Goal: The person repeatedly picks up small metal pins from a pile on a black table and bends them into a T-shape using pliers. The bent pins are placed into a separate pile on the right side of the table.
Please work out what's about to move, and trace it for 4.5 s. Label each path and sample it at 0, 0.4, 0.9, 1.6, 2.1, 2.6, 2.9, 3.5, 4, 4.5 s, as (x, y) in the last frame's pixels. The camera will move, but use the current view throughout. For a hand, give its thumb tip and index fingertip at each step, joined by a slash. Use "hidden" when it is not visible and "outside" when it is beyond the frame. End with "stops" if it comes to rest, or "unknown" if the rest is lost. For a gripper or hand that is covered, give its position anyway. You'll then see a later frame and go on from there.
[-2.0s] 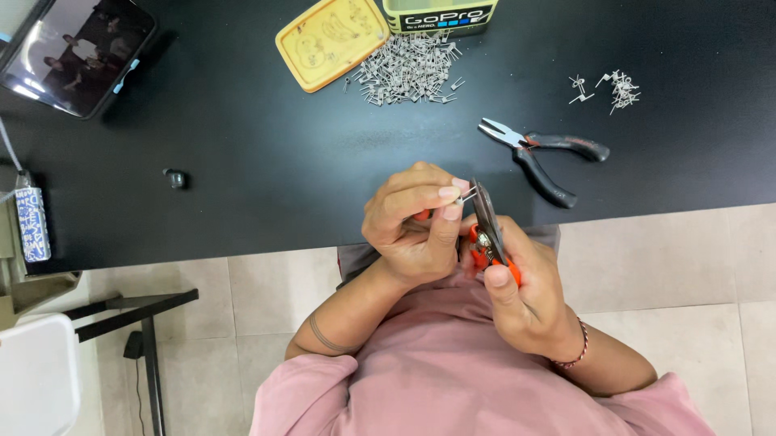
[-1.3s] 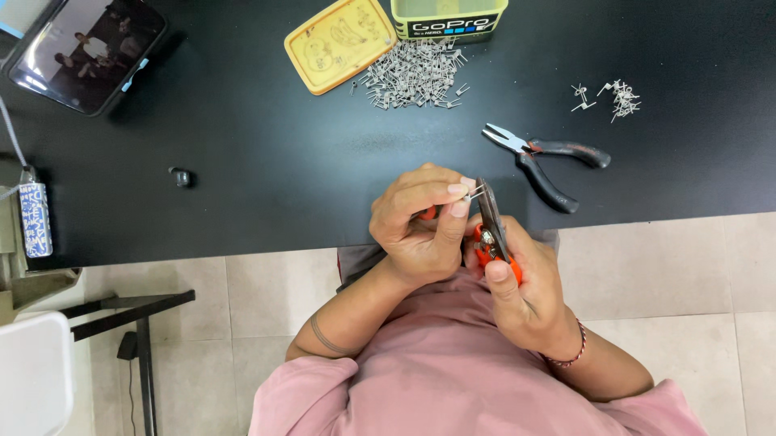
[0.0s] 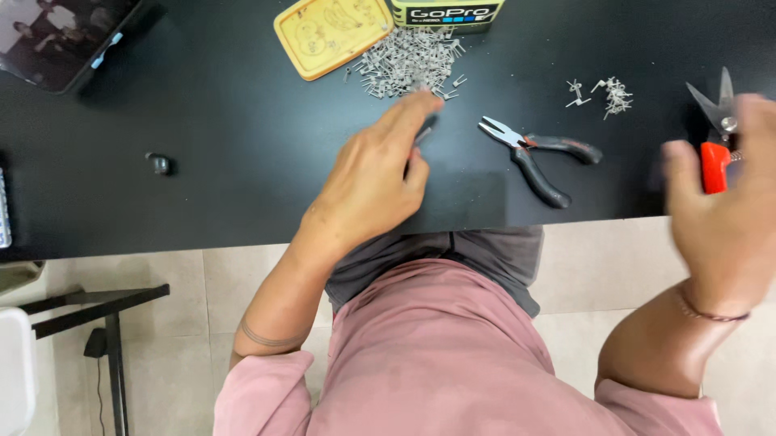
black-handled pliers: (529, 149) (542, 153) (592, 108) (567, 165) (491, 175) (491, 182) (492, 180) (495, 184) stops
wooden-handled rod tool with orange collar: (420, 137) (406, 167) (395, 172) (463, 189) (407, 180) (406, 183) (415, 169) (407, 170) (431, 165) hidden
small coiled metal pin: (578, 102) (578, 102) (546, 125) (499, 160) (452, 147) (455, 152) (450, 137) (452, 143) (461, 143) (464, 151)
left hand: (407, 159)/(439, 109) (425, 167)/(437, 115) (435, 170)/(425, 117) (482, 189)/(490, 160) (445, 166)/(451, 142) (443, 166)/(450, 144) (439, 149)/(443, 132) (435, 158)/(448, 140) (446, 162)/(451, 142) (448, 167)/(452, 152)
right hand: (658, 149)/(699, 107) (551, 182)/(545, 125) (588, 104)/(586, 100) (499, 164)/(507, 160) (483, 206)/(491, 165) (475, 185)/(480, 163) (482, 184)/(481, 165) (485, 186)/(483, 171) stops

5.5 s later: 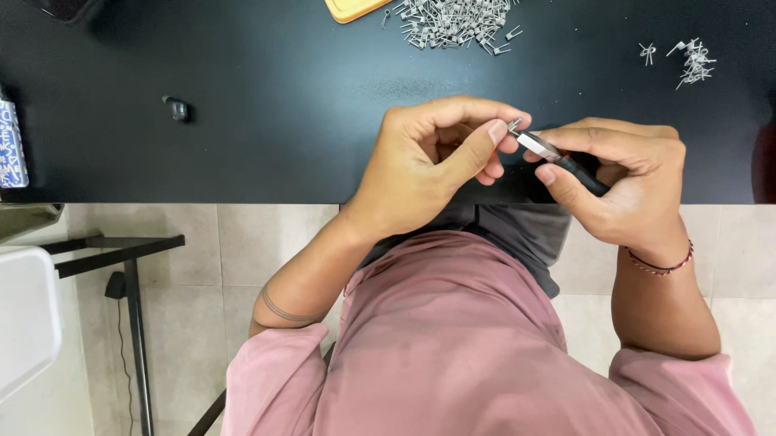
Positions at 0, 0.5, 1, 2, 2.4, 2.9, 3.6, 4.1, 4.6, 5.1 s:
black-handled pliers: (560, 160) (553, 165) (586, 192) (576, 187) (573, 172) (563, 175) (577, 125) (569, 174) (544, 187) (544, 186)
wooden-handled rod tool with orange collar: hidden hidden (469, 179) (471, 217) (445, 169) (454, 171) (462, 163) (463, 146) stops
small coiled metal pin: (513, 126) (509, 122) (522, 153) (518, 179) (507, 148) (513, 154) (526, 139) (521, 153) (514, 150) (517, 145)
left hand: (500, 129)/(524, 121) (493, 121)/(506, 111) (508, 155)/(511, 142) (506, 178)/(509, 174) (497, 151)/(500, 142) (507, 152)/(514, 147) (518, 141)/(525, 132) (509, 146)/(518, 142) (506, 142)/(513, 138) (509, 140)/(513, 133)
right hand: (535, 159)/(533, 142) (534, 171)/(534, 141) (561, 181)/(584, 152) (548, 190)/(553, 155) (548, 175)/(561, 146) (536, 176)/(544, 147) (532, 142)/(553, 127) (540, 187)/(552, 155) (537, 170)/(551, 156) (535, 177)/(551, 157)

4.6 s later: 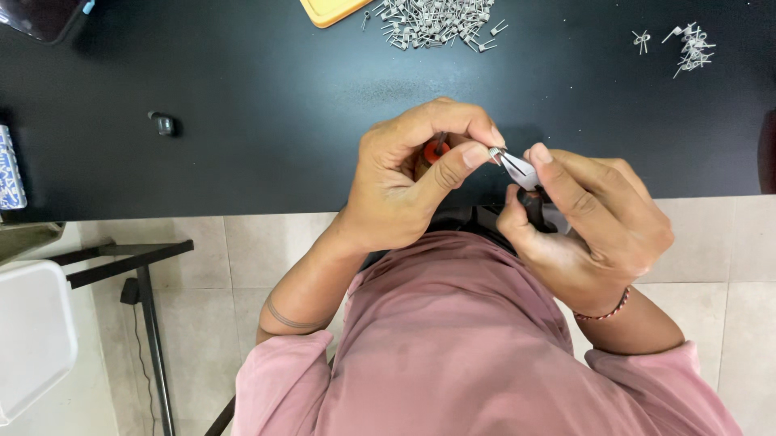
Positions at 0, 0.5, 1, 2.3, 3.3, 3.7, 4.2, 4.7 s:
black-handled pliers: (531, 188) (531, 188) (540, 190) (614, 103) (725, 77) (643, 129) (561, 141) (551, 144)
wooden-handled rod tool with orange collar: (436, 149) (440, 148) (443, 144) (410, 106) (517, 153) (480, 146) (435, 137) (443, 139)
small coiled metal pin: hidden hidden hidden hidden (637, 91) (563, 128) (490, 93) (499, 95)
left hand: (483, 147)/(492, 142) (486, 144)/(492, 136) (486, 143)/(498, 135) (451, 73)/(434, 8) (533, 150)/(559, 105) (529, 151)/(547, 131) (484, 121)/(489, 86) (486, 118)/(491, 85)
right hand: (525, 170)/(536, 157) (522, 177)/(535, 158) (527, 180)/(550, 159) (605, 115)/(626, 76) (638, 81)/(652, 91) (561, 130)/(586, 133) (538, 149)/(539, 102) (525, 147)/(533, 108)

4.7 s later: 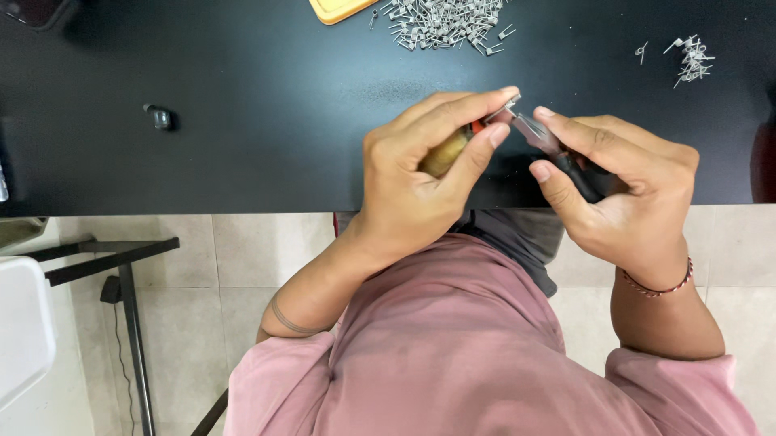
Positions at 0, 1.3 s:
wooden-handled rod tool with orange collar: (453, 147) (484, 126)

